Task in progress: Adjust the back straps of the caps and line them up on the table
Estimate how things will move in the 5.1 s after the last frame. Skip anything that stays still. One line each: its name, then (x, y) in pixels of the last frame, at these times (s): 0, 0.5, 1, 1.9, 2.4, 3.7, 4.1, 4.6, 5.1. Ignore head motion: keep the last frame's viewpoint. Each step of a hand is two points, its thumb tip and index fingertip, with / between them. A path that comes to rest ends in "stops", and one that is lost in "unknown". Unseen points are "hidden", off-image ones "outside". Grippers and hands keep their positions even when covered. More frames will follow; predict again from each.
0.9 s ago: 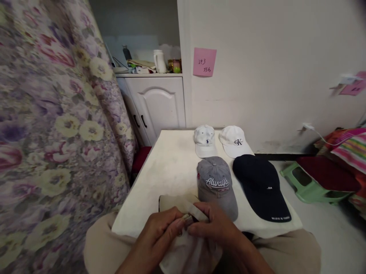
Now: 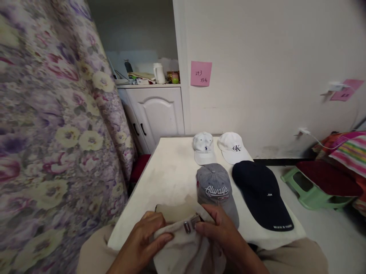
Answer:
beige baseball cap: (186, 245) (188, 247) (189, 251) (187, 258) (183, 256) (171, 260) (171, 257) (169, 259) (171, 261)
left hand: (172, 231)/(166, 240) (179, 235)/(183, 218) (180, 236)/(183, 219) (182, 232)/(182, 217) (175, 235)/(177, 220) (163, 237)/(165, 223) (161, 235)/(163, 224) (159, 234)/(166, 220) (162, 240)/(164, 241)
right hand: (195, 229)/(191, 224) (185, 230)/(184, 228) unknown

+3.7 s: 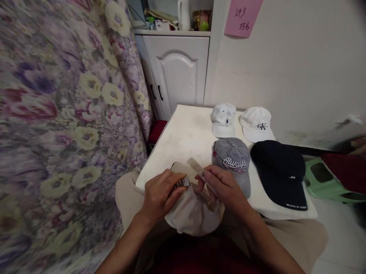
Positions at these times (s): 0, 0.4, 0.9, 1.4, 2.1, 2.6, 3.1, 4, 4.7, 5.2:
left hand: (185, 187)/(186, 177) (182, 186)/(185, 177) (181, 185)/(188, 175) (184, 189)/(184, 191) (182, 190)/(181, 190) (182, 190)/(181, 188) (182, 188)/(181, 188) (186, 187)/(182, 187) (188, 186)/(184, 187) (190, 187)/(188, 189)
right hand: (203, 173)/(199, 184) (198, 175)/(200, 183) (191, 187)/(197, 184) (193, 181)/(194, 185) (195, 185)/(196, 191) (191, 189)/(191, 193) (190, 188)/(191, 193) (192, 187)/(192, 192) (193, 190)/(195, 193) (194, 191)/(198, 194)

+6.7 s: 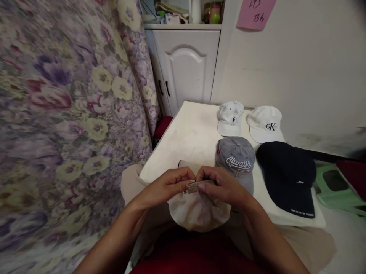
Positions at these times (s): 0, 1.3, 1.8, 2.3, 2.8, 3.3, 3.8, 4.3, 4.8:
left hand: (194, 183)/(193, 186) (193, 187)/(186, 193) (196, 190)/(187, 196) (198, 191)/(187, 195) (197, 187)/(189, 197) (201, 192)/(194, 196) (202, 191)/(194, 196) (202, 188)/(195, 196) (203, 187)/(189, 195)
right hand: (198, 188)/(201, 188) (203, 191)/(205, 196) (196, 195)/(202, 198) (194, 196)/(204, 196) (196, 198)/(199, 197) (205, 193)/(208, 197) (204, 193)/(210, 198) (199, 198)/(203, 200) (199, 198)/(206, 199)

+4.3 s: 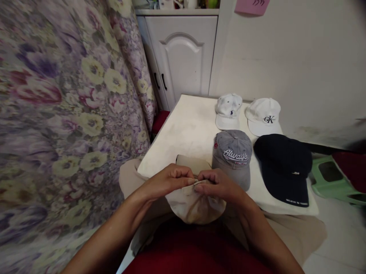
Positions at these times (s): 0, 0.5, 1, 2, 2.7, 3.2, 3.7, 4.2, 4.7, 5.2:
beige baseball cap: (194, 198) (196, 198) (195, 198) (173, 188) (155, 123) (174, 153) (174, 156) (180, 154) (178, 153) (177, 153)
left hand: (198, 181)/(191, 189) (198, 179)/(185, 187) (195, 178)/(186, 188) (170, 168)/(164, 173) (147, 95)/(147, 105) (181, 142)/(178, 145) (175, 148)/(191, 138) (184, 141)/(185, 145) (187, 132)/(185, 137) (185, 136)/(183, 141)
right hand: (194, 191)/(199, 192) (195, 191)/(202, 191) (200, 186)/(202, 190) (181, 163)/(186, 168) (182, 102)/(179, 100) (182, 160)/(192, 156) (186, 160)/(189, 155) (190, 144)/(192, 143) (190, 145)/(193, 143) (189, 144)/(192, 138)

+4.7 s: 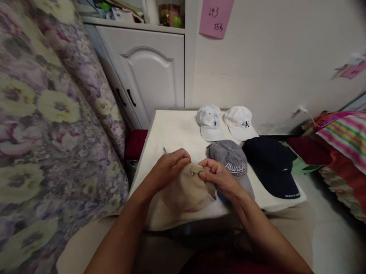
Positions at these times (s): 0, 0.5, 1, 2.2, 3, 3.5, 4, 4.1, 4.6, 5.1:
left hand: (190, 160)/(188, 165) (191, 167)/(188, 172) (192, 164)/(189, 174) (193, 161)/(191, 172) (193, 161)/(193, 170) (191, 159)/(191, 168) (191, 159)/(191, 167) stops
right hand: (200, 175)/(198, 170) (198, 175)/(197, 165) (197, 172)/(195, 166) (195, 167)/(198, 170) (196, 167)/(197, 170) (196, 166)/(193, 167) (194, 166)/(196, 166) (194, 166)/(197, 166) (194, 168)/(197, 162) (191, 166)/(196, 160)

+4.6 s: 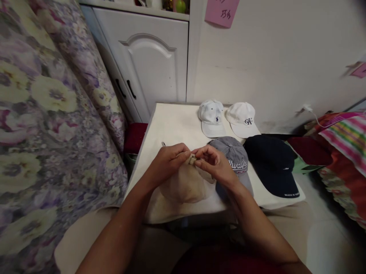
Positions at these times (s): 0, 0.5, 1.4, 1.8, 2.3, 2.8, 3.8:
beige baseball cap: (186, 182) (187, 182) (187, 182) (189, 181) (185, 186) (182, 187) (188, 210)
left hand: (191, 152)/(188, 162) (191, 153)/(190, 160) (190, 153)/(187, 160) (187, 156)/(186, 163) (187, 165)/(178, 175) (177, 158)/(171, 167) unknown
right hand: (194, 163)/(198, 158) (192, 161)/(197, 156) (190, 163)/(194, 156) (196, 168)/(196, 160) (199, 169)/(196, 172) (205, 165)/(206, 169) (219, 161)/(211, 162)

